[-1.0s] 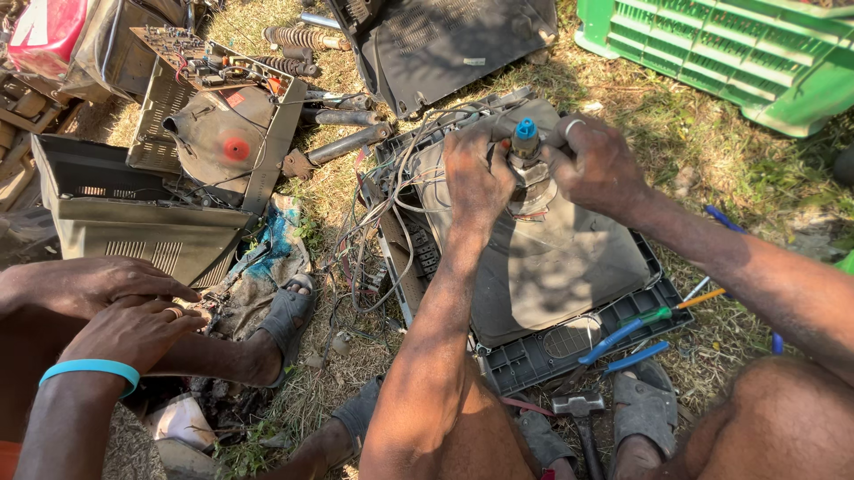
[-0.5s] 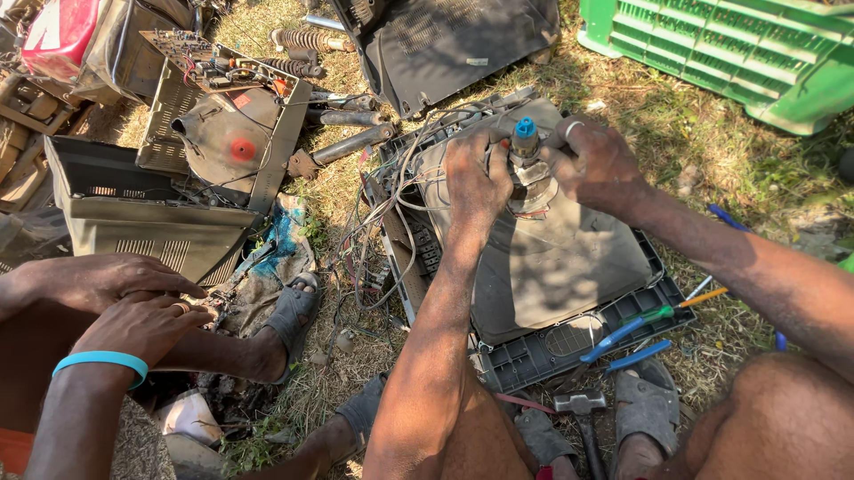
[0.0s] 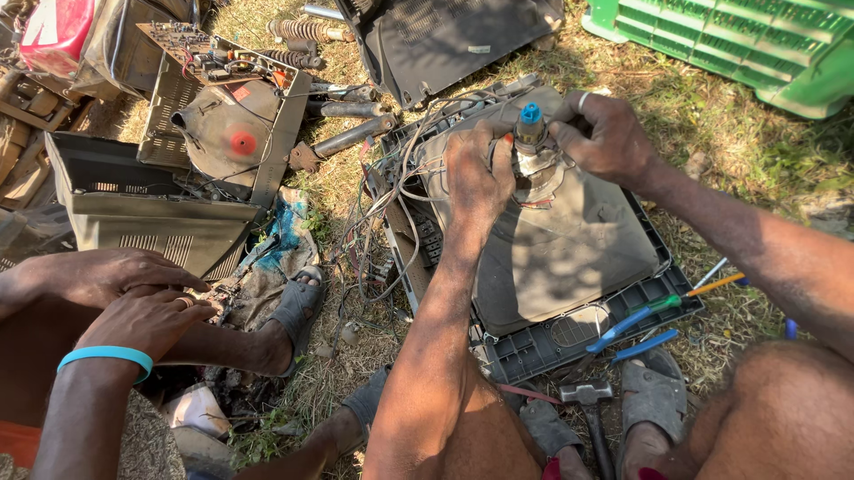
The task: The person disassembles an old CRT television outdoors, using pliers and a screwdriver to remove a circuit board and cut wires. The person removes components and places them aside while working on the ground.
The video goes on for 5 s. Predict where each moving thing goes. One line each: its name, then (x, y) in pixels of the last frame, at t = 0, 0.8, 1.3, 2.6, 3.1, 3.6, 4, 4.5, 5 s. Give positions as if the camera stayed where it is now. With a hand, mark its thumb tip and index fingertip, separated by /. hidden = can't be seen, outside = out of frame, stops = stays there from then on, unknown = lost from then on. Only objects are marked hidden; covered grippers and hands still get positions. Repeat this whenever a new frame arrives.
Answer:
left hand: (506, 142)/(506, 133) (508, 139)/(508, 131) (509, 139)/(510, 128) (534, 132)/(524, 145) (534, 143)/(526, 149) (543, 147)/(531, 152) (541, 145)/(536, 156) (541, 155)/(532, 157) (537, 153)/(521, 100)
right hand: (559, 132)/(563, 136) (554, 127)/(562, 129) (551, 131)/(561, 124) (561, 134)/(558, 115) (559, 138)/(559, 126) (565, 128)/(569, 121) (554, 133)/(561, 125) (563, 125)/(555, 104) (562, 119)/(554, 115)

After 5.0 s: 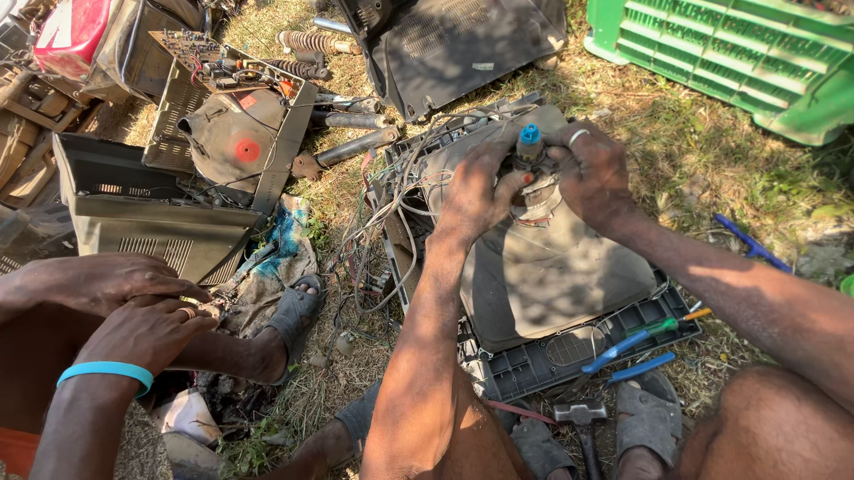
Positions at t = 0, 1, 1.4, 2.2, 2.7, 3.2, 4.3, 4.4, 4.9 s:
blue-handled cutting pliers: (602, 372) (602, 372) (602, 372) (602, 372) (602, 372) (602, 372) (612, 290) (654, 283) (592, 292)
left hand: (531, 177)/(517, 124) (541, 183)/(504, 148) (542, 175)/(504, 155) (507, 147)/(502, 146) (518, 168)/(500, 155) (525, 174)/(508, 157) (518, 180)/(508, 161) (517, 182)/(504, 160) (523, 174)/(515, 160)
right hand: (557, 144)/(549, 140) (554, 145)/(548, 132) (550, 135)/(554, 142) (555, 153)/(560, 144) (560, 177)/(564, 160) (605, 349)/(606, 335) (620, 356)/(590, 229) (669, 368)/(622, 240) (592, 327)/(566, 296)

